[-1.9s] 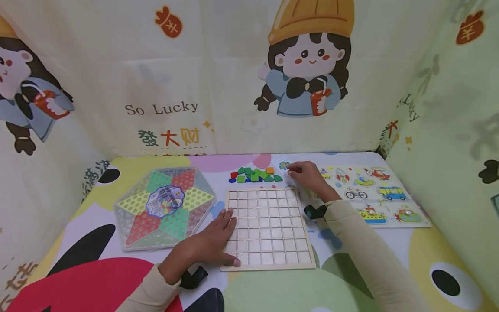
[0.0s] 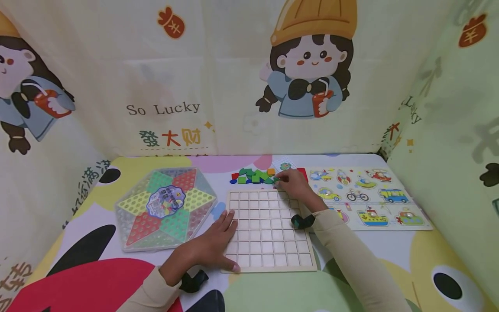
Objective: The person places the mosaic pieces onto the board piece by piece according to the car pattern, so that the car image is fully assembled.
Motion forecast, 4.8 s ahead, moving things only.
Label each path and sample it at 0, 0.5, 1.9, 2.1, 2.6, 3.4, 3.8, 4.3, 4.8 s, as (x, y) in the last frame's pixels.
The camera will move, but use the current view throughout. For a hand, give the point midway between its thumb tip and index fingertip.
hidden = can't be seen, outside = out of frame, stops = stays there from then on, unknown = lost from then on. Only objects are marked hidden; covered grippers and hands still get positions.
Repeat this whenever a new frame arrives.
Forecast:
dark green quarter-circle tile: (276, 179) (270, 185) (254, 204) stops
right hand: (276, 182) (270, 186) (254, 203) (253, 203) (251, 205) (257, 187) (258, 178) stops

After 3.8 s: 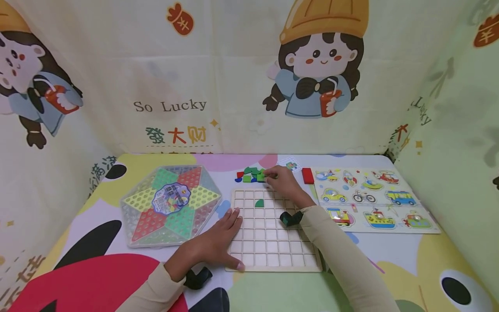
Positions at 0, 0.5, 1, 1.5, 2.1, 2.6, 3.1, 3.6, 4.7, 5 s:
light green square tile: hidden (266, 175) (264, 175) (263, 178) (265, 180) (266, 191) (268, 201) stops
right hand: (264, 177) (261, 176) (260, 178) (261, 180) (264, 182) (267, 192) (267, 203) (268, 204) (271, 194) (275, 188)

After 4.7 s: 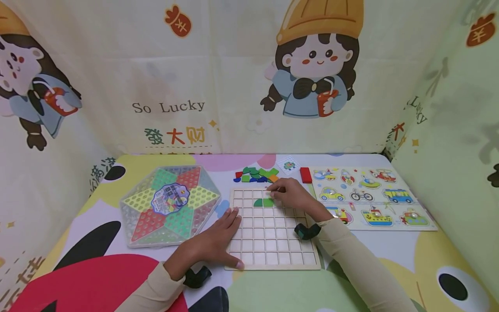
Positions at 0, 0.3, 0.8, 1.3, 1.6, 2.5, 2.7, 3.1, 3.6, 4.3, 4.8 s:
dark green quarter-circle tile: hidden (275, 173) (275, 173) (275, 173) (275, 175) (276, 178) (279, 177) (284, 177) (282, 183) (277, 196) (277, 201)
right hand: (269, 194) (273, 187) (279, 179) (278, 178) (275, 179) (274, 180) (277, 179) (283, 178) (282, 184) (277, 197) (276, 200)

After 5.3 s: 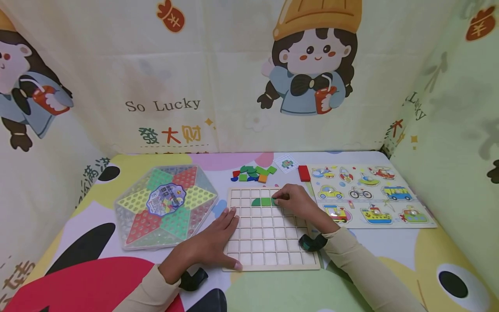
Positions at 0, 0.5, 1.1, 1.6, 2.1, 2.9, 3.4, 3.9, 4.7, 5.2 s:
right hand: (273, 201) (274, 200) (273, 184) (260, 171) (253, 168) (249, 171) (247, 175) (248, 175) (252, 172) (256, 173)

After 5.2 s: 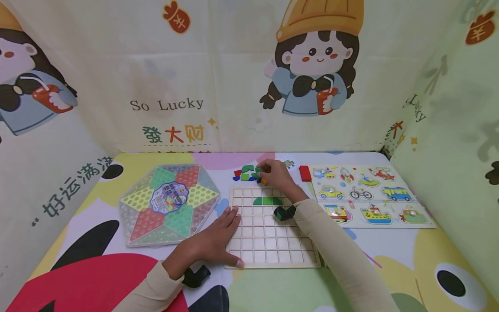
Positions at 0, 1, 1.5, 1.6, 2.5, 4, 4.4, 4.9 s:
dark green quarter-circle tile: (258, 170) (255, 196) (248, 206) (247, 208) stops
right hand: (257, 172) (253, 198) (249, 207) (247, 209) (246, 214) (261, 187) (267, 179) (285, 164)

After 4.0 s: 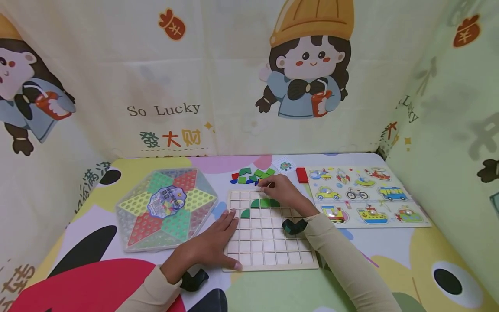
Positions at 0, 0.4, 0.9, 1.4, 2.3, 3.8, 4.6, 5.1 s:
light green square tile: (270, 172) (270, 172) (270, 172) (270, 172) (270, 172) (270, 186) (259, 207) (254, 213)
right hand: (259, 189) (264, 181) (282, 166) (285, 163) (271, 168) (270, 185) (259, 205) (253, 211)

